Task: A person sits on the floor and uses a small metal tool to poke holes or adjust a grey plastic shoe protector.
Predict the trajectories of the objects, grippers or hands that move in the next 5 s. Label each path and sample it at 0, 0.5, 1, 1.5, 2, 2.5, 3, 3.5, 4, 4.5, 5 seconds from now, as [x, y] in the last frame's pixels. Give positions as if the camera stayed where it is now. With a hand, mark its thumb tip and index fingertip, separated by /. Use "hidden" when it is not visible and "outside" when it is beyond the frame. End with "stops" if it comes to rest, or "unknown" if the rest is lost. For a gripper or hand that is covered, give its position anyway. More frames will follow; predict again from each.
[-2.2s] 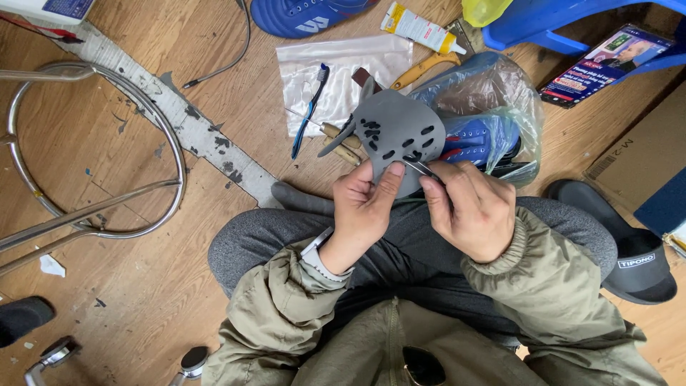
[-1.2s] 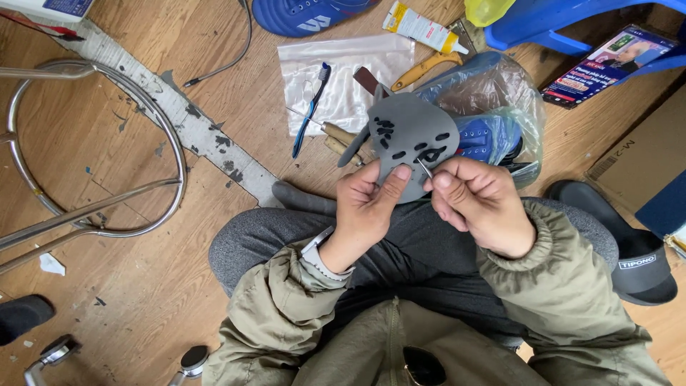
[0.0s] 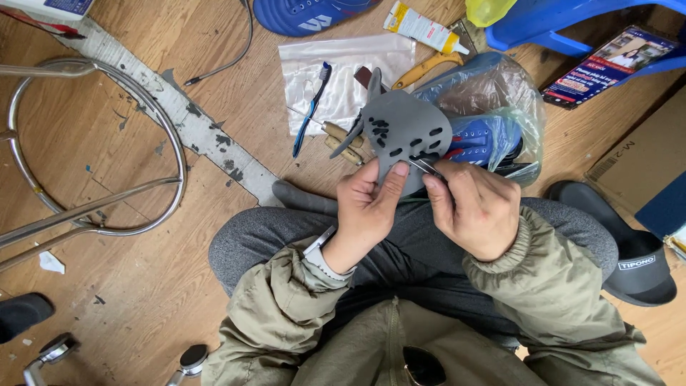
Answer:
grey perforated plastic shoe protector: [405, 136] [407, 137] [411, 139] [398, 138] [389, 130] [390, 129] [390, 133] [382, 145] [378, 144] [371, 140] [371, 137]
metal tweezers: [428, 168] [424, 168] [425, 169] [460, 177] [644, 120] [612, 109] [611, 114] [594, 128] [534, 130] [439, 145] [426, 178]
left hand: [403, 166]/[410, 178] [401, 167]/[406, 185] [403, 170]/[409, 183] [387, 154]/[396, 147] [376, 147]/[385, 140] [377, 145]/[382, 134] [377, 147]/[385, 134] [369, 148]/[372, 134] [360, 155]/[364, 142] [357, 147]/[359, 134] [360, 149]/[360, 130]
right hand: [426, 174]/[432, 163] [427, 176]/[429, 173] [426, 176]/[427, 177] [470, 183]/[473, 185] [605, 119]/[625, 107] [572, 105]/[598, 97] [578, 113]/[600, 103] [566, 132]/[575, 122] [530, 140]/[529, 136] [441, 151]/[431, 145] [438, 183]/[426, 169]

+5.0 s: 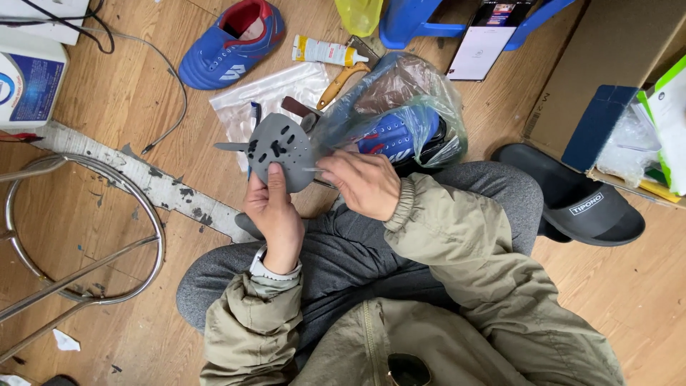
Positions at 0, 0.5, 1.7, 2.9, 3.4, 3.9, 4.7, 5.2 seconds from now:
grey perforated plastic shoe protector: [280, 151] [289, 151] [290, 149] [293, 142] stops
left hand: [272, 163]/[270, 149] [283, 172]/[284, 159] [278, 157]/[287, 166] [282, 160]/[290, 154] stops
right hand: [326, 170]/[315, 162] [324, 169]/[307, 154] [395, 93]/[396, 84] [497, 30]/[505, 47] [491, 73]/[495, 49] [481, 76]/[488, 51] [488, 74]/[494, 50] [491, 61]/[498, 46]

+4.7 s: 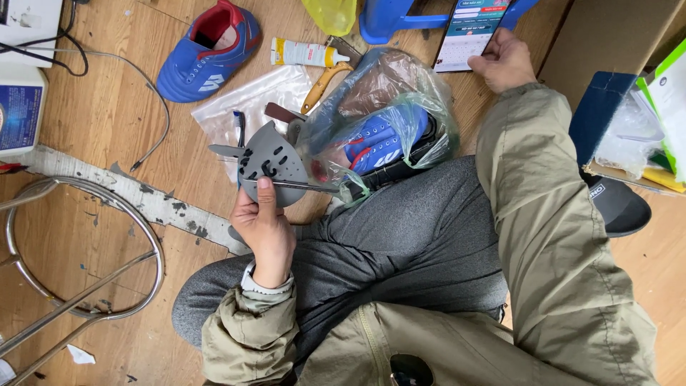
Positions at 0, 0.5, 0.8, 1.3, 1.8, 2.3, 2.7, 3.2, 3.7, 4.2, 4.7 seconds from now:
right hand: [475, 63]/[477, 38] [475, 50]/[482, 33] [477, 29]/[485, 26] [478, 58]/[483, 36] [483, 60]/[483, 40] [454, 74]/[471, 46] [466, 72]/[474, 41] [462, 68]/[470, 39] [468, 68]/[473, 38] [447, 69]/[480, 32] [453, 70]/[485, 34]

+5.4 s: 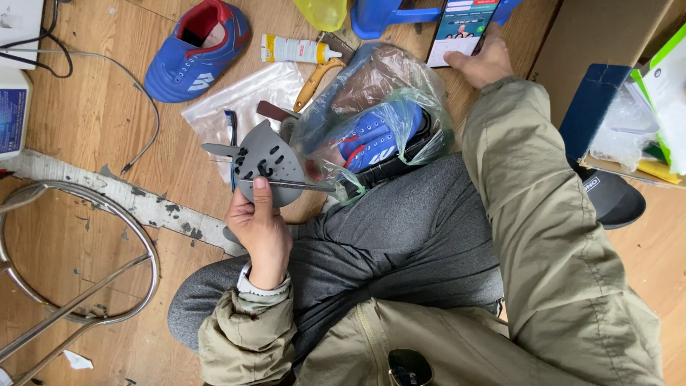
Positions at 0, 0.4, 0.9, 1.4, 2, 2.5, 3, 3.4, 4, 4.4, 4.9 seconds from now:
right hand: [451, 57]/[471, 31] [462, 59]/[471, 28] [470, 62]/[468, 41] [472, 57]/[470, 42] [467, 64]/[465, 39] [459, 52]/[468, 35] [463, 59]/[470, 34] [449, 64]/[468, 29] [452, 56]/[472, 29] [463, 50]/[471, 27] [442, 52]/[470, 27]

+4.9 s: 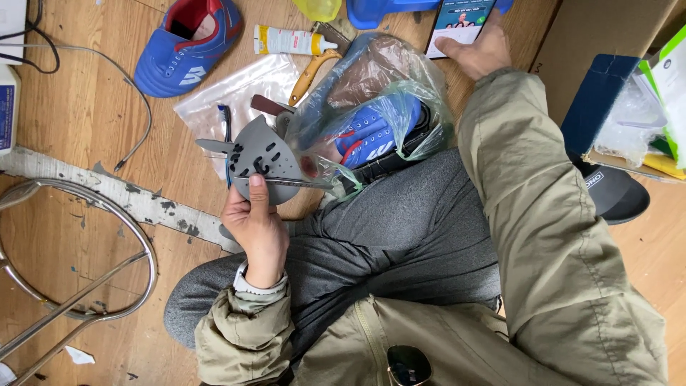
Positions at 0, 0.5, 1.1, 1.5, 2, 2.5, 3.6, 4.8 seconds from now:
right hand: [443, 42]/[473, 16] [447, 43]/[470, 16] [451, 56]/[475, 24] [471, 39]/[476, 17] [478, 20]/[482, 16] [496, 4]/[487, 16] [487, 11]/[481, 4] [303, 153]/[286, 145]

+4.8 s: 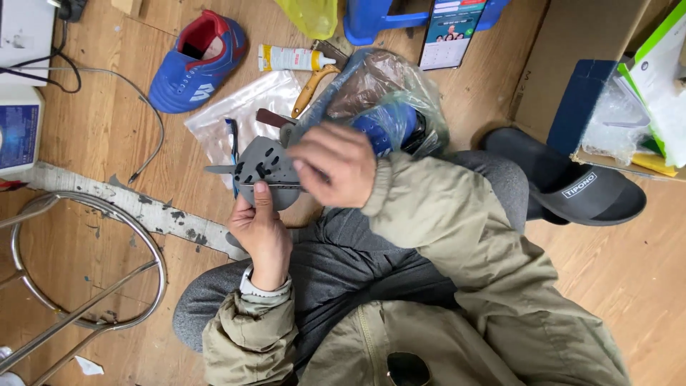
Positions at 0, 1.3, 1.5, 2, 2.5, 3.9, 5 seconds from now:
metal tweezers: [283, 184] [313, 158] [381, 120] [529, 37] [487, 45] [507, 26] [502, 27]
left hand: [256, 184]/[262, 179] [239, 187]/[243, 176] [242, 184]/[255, 181] [242, 189]/[252, 179] [245, 188]/[255, 182] stops
right hand: [300, 160]/[284, 153] [318, 169]/[333, 161] [474, 45]/[474, 89] [495, 54]/[495, 38] [455, 70]/[463, 45] [489, 31]/[481, 27] [483, 35]/[474, 29]

